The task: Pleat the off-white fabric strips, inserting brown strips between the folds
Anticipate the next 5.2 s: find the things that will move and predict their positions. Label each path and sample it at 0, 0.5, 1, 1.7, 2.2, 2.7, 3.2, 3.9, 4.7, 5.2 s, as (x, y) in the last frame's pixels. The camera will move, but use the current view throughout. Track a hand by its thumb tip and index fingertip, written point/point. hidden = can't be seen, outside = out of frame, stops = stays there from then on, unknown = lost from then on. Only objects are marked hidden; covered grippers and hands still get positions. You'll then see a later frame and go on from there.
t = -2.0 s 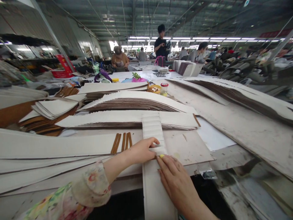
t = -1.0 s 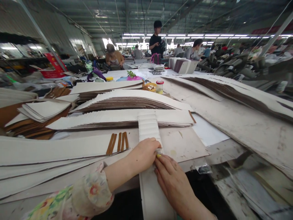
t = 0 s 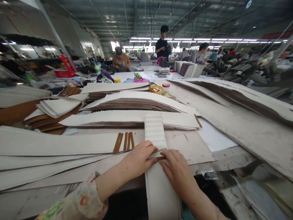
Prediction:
left hand: (158, 159)/(159, 154) (157, 159)/(159, 155) (157, 158)/(157, 159) (150, 163)/(149, 155) (149, 163)/(149, 160) (145, 150)/(142, 160) (147, 155)/(144, 159) (146, 146)/(144, 150) (161, 149)/(166, 137) (160, 145)/(165, 143)
right hand: (163, 160)/(161, 156) (162, 160)/(159, 152) (159, 161)/(160, 161) (155, 160)/(151, 154) (158, 161)/(153, 160) (157, 162)/(151, 158) (157, 162)/(149, 157) (158, 161)/(151, 156) (159, 162)/(152, 158) (158, 162)/(154, 160)

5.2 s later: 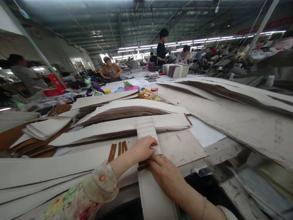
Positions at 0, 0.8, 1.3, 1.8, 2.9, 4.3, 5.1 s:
bunch of off-white fabric strips with brown ends: (153, 197) (155, 198) (154, 198) (153, 196) (152, 196) (151, 202) (149, 203)
left hand: (153, 150)/(157, 148) (154, 155)/(159, 155) (146, 156)/(148, 152) (146, 157)/(147, 155) (136, 167)/(138, 155) (146, 177)/(142, 159) (141, 181)/(141, 175)
right hand: (152, 169)/(147, 166) (152, 167)/(149, 166) (152, 163)/(150, 152) (151, 163)/(144, 148) (149, 165)/(143, 157) (142, 154)/(145, 158) (157, 144)/(151, 146)

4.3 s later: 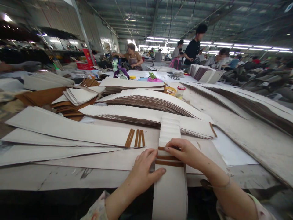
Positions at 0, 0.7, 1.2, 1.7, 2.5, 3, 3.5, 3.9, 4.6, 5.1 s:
bunch of off-white fabric strips with brown ends: (170, 196) (170, 196) hidden hidden (122, 131) stops
off-white fabric strip: hidden hidden (172, 188) (178, 189) (177, 184) stops
left hand: (162, 170)/(160, 152) (160, 173)/(160, 167) unknown
right hand: (165, 148)/(165, 153) (183, 143)/(171, 143) (177, 149)/(170, 146) (177, 151)/(171, 149) (174, 147)/(168, 147) (177, 146)/(175, 144) (186, 143)/(179, 148) (189, 143)/(173, 145) (231, 154)/(213, 152) (224, 157)/(215, 160)

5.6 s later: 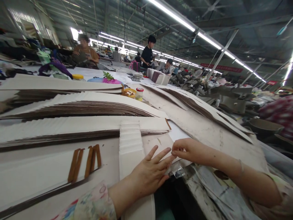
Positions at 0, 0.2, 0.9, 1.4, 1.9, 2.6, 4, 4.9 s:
left hand: (170, 177)/(174, 163) (170, 178)/(174, 162) (170, 179)/(173, 165) (169, 179)/(174, 169) (164, 171)/(174, 154) (162, 153)/(160, 136) (158, 151)/(167, 149) (137, 179)/(140, 176)
right hand: (173, 152)/(175, 157) (173, 152)/(176, 158) (174, 151)/(176, 157) (177, 157)/(178, 162) (177, 149)/(180, 153) (184, 143)/(169, 140) (156, 161)/(153, 165) (147, 171)/(145, 161)

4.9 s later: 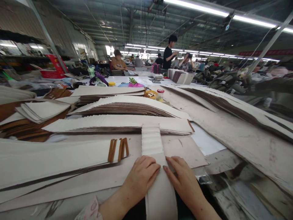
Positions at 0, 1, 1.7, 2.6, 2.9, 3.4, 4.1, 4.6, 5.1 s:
left hand: (158, 171)/(161, 170) (155, 169)/(147, 144) (152, 160)/(152, 158) (157, 155)/(163, 154) (158, 157)/(163, 157) (159, 160)/(161, 161) (150, 161)/(149, 157) (150, 163)/(149, 161) (146, 168)/(146, 163)
right hand: (167, 167)/(165, 158) (164, 168)/(160, 165) (165, 166)/(167, 150) (165, 170)/(161, 165) (165, 170)/(161, 164) (165, 163)/(162, 163) (154, 160)/(149, 155) (154, 162)/(150, 162) (153, 164)/(147, 162)

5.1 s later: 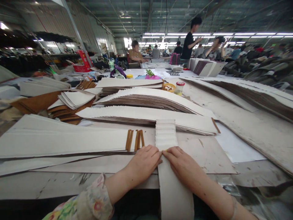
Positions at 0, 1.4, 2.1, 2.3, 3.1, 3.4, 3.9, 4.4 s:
off-white fabric strip: (175, 193) (176, 197) (174, 198) (174, 199) (175, 201) (175, 198) stops
off-white fabric strip: (167, 144) (174, 148) (174, 148) (175, 149) (177, 153) (176, 153) (170, 154) (168, 155)
left hand: (161, 162)/(161, 158) (174, 147)/(175, 136) (169, 153)/(179, 141) (171, 150)/(176, 145) (175, 152)/(178, 154) (174, 154)/(179, 156) (166, 154)/(167, 150) (164, 155)/(166, 152)
right hand: (169, 160)/(162, 157) (169, 167)/(162, 158) (170, 172)/(167, 161) (170, 171)/(167, 162) (173, 169)/(170, 164) (178, 165)/(173, 162) (173, 157)/(170, 147) (172, 158)/(168, 153)

